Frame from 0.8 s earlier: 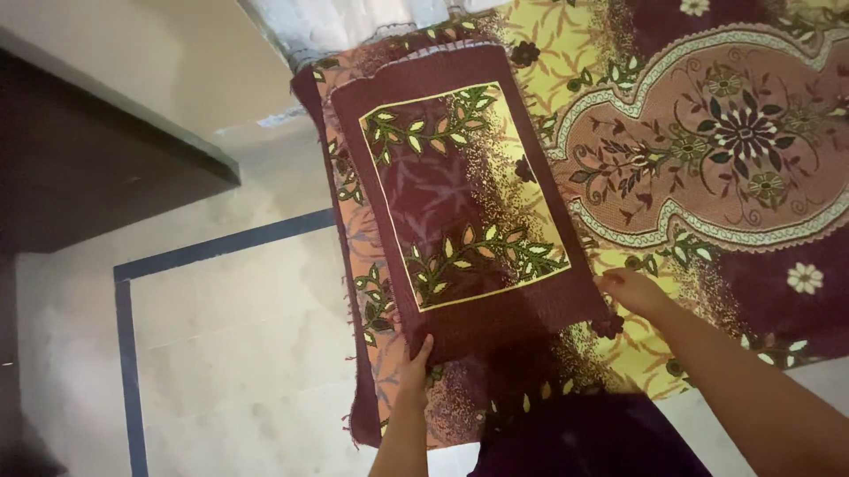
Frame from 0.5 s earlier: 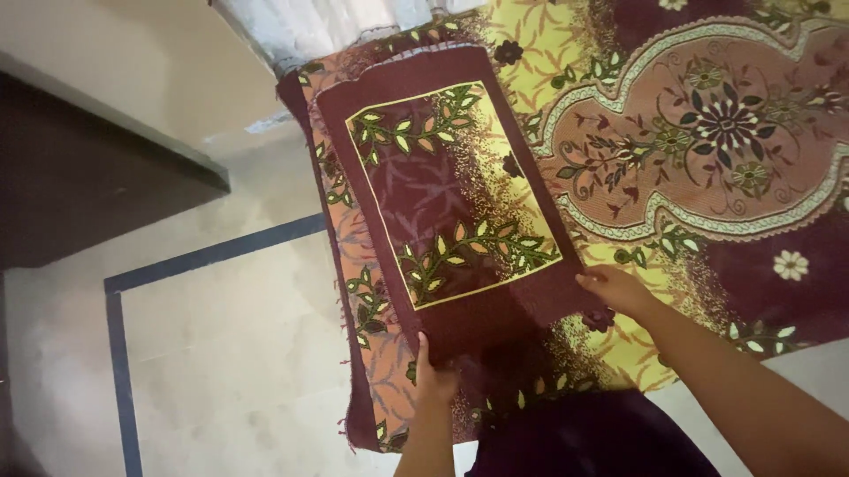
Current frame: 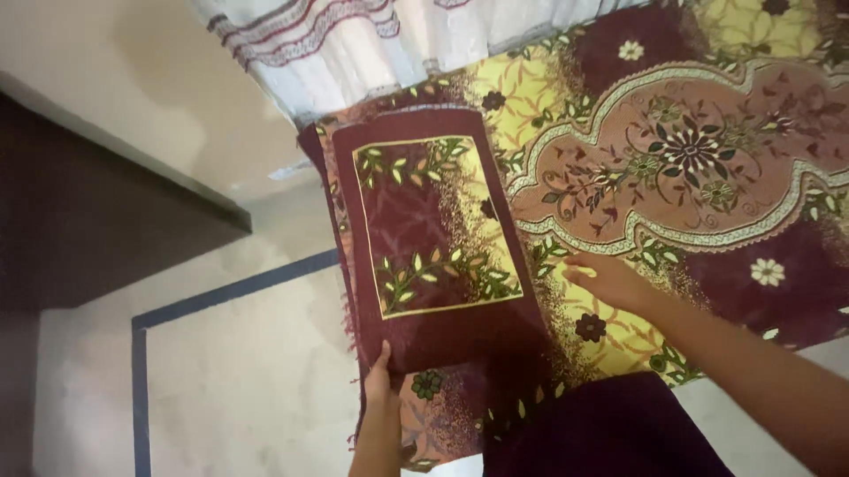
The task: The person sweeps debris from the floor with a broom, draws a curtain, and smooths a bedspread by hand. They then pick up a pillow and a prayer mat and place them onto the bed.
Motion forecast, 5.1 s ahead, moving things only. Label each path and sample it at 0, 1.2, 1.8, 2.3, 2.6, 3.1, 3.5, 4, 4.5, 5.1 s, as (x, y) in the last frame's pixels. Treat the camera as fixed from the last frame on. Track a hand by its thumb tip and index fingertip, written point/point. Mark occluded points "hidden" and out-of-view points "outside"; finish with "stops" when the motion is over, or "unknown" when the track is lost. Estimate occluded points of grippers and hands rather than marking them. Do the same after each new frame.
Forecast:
left hand: (388, 343)/(388, 343) outside outside outside outside outside unknown
right hand: (564, 278)/(565, 264) outside unknown

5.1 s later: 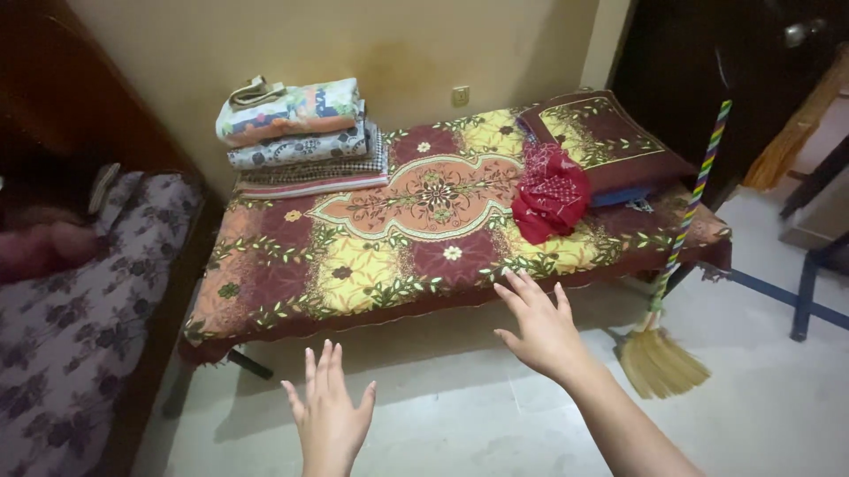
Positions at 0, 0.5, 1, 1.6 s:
left hand: (370, 388)/(331, 344) (311, 404)/(261, 367) outside outside
right hand: (498, 336)/(496, 283) (441, 328)/(433, 277) (236, 445)/(200, 401) outside

